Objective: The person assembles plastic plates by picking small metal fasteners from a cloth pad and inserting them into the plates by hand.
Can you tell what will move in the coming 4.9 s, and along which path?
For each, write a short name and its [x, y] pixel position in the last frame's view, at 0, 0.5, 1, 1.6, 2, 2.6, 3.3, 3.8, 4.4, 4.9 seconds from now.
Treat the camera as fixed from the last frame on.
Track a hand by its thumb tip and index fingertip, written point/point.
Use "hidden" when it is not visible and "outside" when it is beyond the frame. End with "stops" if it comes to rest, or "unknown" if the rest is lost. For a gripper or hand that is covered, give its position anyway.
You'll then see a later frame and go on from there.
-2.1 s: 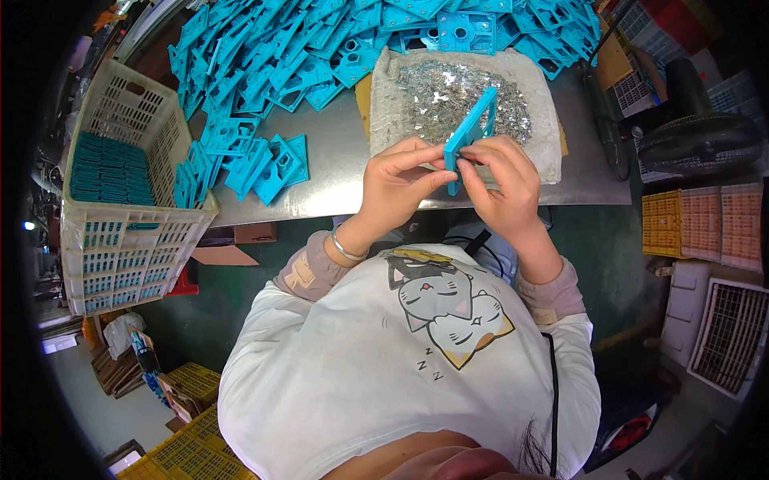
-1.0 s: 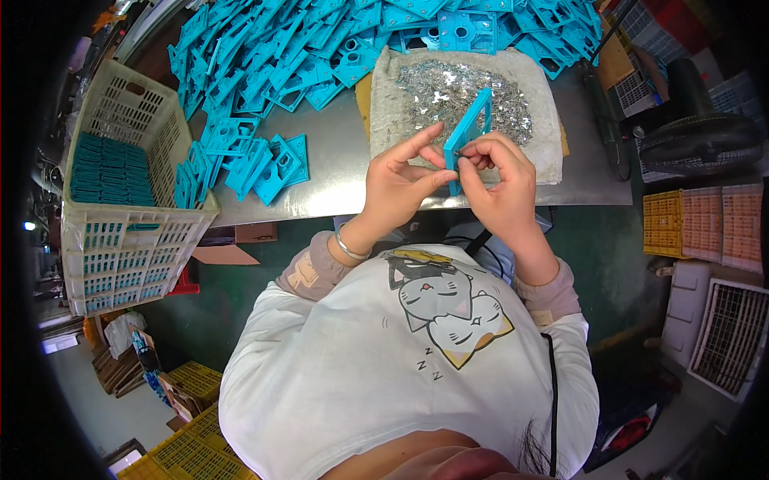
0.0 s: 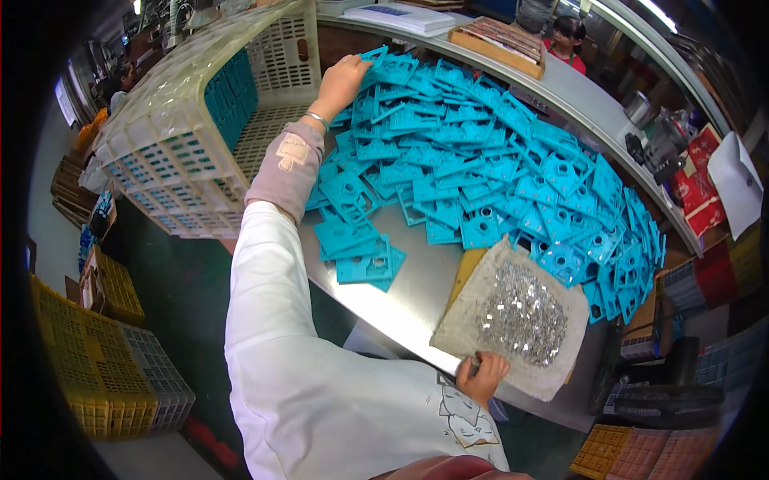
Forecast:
left hand: [362, 73]/[371, 65] [373, 54]/[375, 54] [513, 147]/[511, 149] [625, 242]/[620, 234] [626, 346]/[634, 334] [674, 403]/[704, 397] unknown
right hand: [469, 360]/[478, 355] [468, 365]/[478, 359] [454, 317]/[462, 301] [488, 390]/[542, 353] unknown

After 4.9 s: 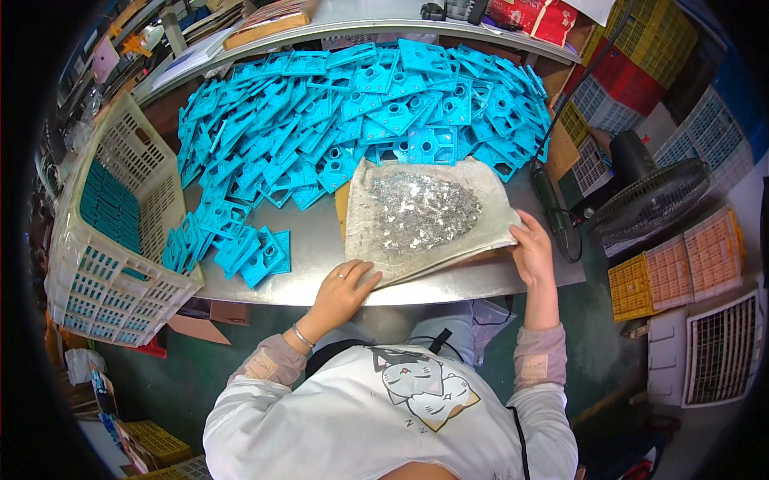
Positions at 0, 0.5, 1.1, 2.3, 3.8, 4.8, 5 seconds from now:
turquoise plastic plate: [222, 217] [222, 217] [222, 217] [232, 218] [368, 215] stops
left hand: [367, 291]/[375, 273] [349, 265]/[348, 255] [351, 275]/[356, 268] [224, 211]/[226, 203] [370, 228]/[368, 216] [390, 250]/[390, 244] [392, 252]/[394, 246]
right hand: [512, 226]/[515, 209] [522, 246]/[520, 234] [518, 248]/[517, 233] [509, 252]/[517, 231] [454, 221]/[457, 222] [447, 243]/[450, 232] [448, 246]/[449, 237]

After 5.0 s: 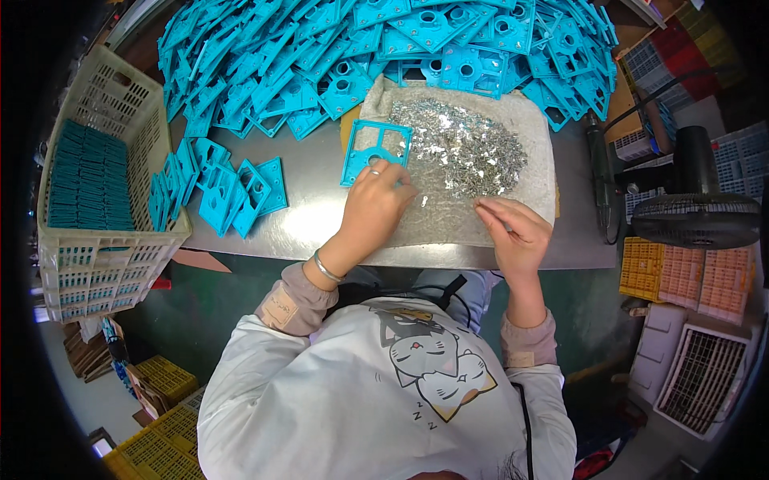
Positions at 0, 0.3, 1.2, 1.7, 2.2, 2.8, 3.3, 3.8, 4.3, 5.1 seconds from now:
turquoise plastic plate: [376, 154] [376, 154] [376, 154] [379, 158] [411, 174] [379, 154] stops
small metal fastener: [477, 204] [477, 206] [455, 213] [445, 211] [437, 211] hidden hidden hidden hidden hidden
small metal fastener: hidden hidden hidden hidden hidden hidden [469, 178] [456, 197] [449, 208] [439, 214]
left hand: [409, 199]/[412, 193] [414, 202]/[414, 202] [442, 217]/[450, 211] [386, 195]/[382, 146] [424, 225]/[424, 166] [399, 189]/[381, 141] [423, 205]/[422, 201] [435, 207]/[435, 201] [439, 216]/[440, 203] [431, 220]/[427, 192]
right hand: [481, 210]/[484, 199] [479, 211]/[481, 201] [457, 220]/[455, 215] [445, 215]/[448, 209] [443, 216]/[451, 203] [470, 174]/[471, 171] [472, 185]/[477, 182] [461, 202]/[477, 184] [453, 213]/[465, 196] [445, 218]/[453, 200]

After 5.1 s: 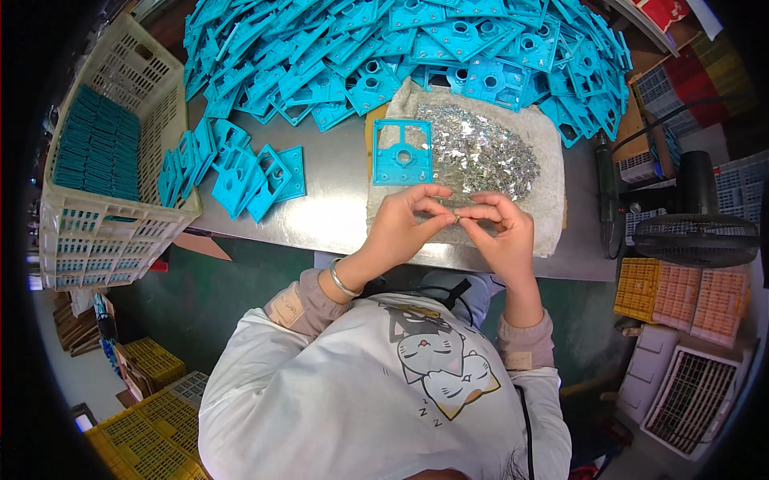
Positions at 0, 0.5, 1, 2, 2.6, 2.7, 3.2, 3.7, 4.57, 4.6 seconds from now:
turquoise plastic plate: [402, 152] [408, 154] [441, 179] [456, 191] [458, 194] [453, 193] [399, 146] stops
small metal fastener: [457, 215] [455, 202] [451, 210] [454, 234] [456, 236] [452, 232] hidden hidden hidden hidden
left hand: [449, 221]/[447, 193] [413, 189]/[406, 145] [446, 221]/[453, 169] [457, 250]/[441, 172] [457, 248]/[458, 189] [452, 240]/[453, 183] [408, 182]/[394, 135] [421, 190]/[424, 156] [441, 202]/[442, 200] [441, 201]/[443, 198]
right hand: [462, 219]/[472, 202] [457, 208]/[466, 193] [456, 228]/[458, 215] [515, 238]/[516, 229] [464, 261]/[462, 236] [459, 259]/[460, 230] [516, 190]/[519, 186] [510, 181]/[512, 179] [503, 211]/[505, 209] [499, 212]/[501, 209]

